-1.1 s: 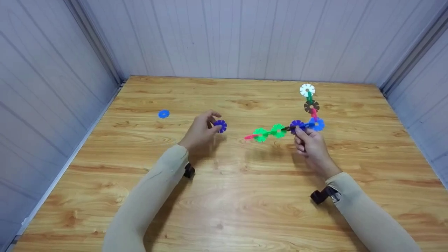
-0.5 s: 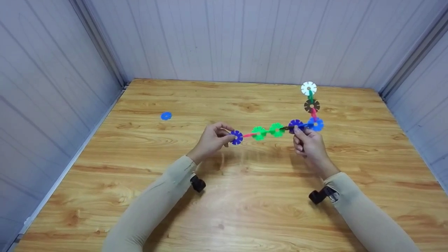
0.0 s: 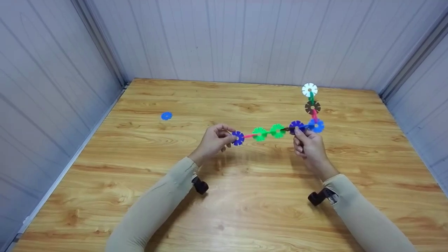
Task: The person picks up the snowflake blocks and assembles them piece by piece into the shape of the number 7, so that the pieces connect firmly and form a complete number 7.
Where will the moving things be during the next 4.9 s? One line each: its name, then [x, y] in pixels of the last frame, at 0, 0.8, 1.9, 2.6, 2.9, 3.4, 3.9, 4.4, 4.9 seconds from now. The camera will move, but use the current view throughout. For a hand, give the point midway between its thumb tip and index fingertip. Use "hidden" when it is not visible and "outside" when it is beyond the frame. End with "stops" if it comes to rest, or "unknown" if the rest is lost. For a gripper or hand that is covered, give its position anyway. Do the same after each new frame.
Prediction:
multicolored snowflake block chain: [294, 128] [294, 130] [306, 127] [312, 128] [312, 128] [311, 129] stops
dark blue snowflake block: [237, 138] [241, 139] [250, 141] [256, 138] stops
light blue snowflake block: [167, 115] [167, 115] [167, 115] [167, 115] [164, 116] [166, 117] [178, 120] [216, 132] [239, 144]
left hand: [233, 134] [237, 136] [245, 136] [170, 113] [161, 113] [164, 119] [177, 116] [215, 130] [235, 143]
right hand: [292, 129] [291, 132] [270, 138] stops

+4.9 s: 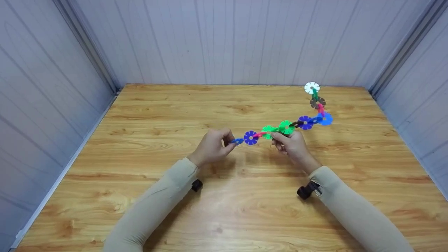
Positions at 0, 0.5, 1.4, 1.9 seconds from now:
multicolored snowflake block chain: [302, 124] [303, 125] [281, 124] [266, 136]
dark blue snowflake block: [251, 138] [252, 140] [263, 174] [268, 186]
light blue snowflake block: [237, 141] [241, 143] [260, 187] [270, 200]
left hand: [232, 143] [238, 145] [244, 120] [230, 110]
right hand: [269, 135] [271, 136] [272, 154] [272, 166]

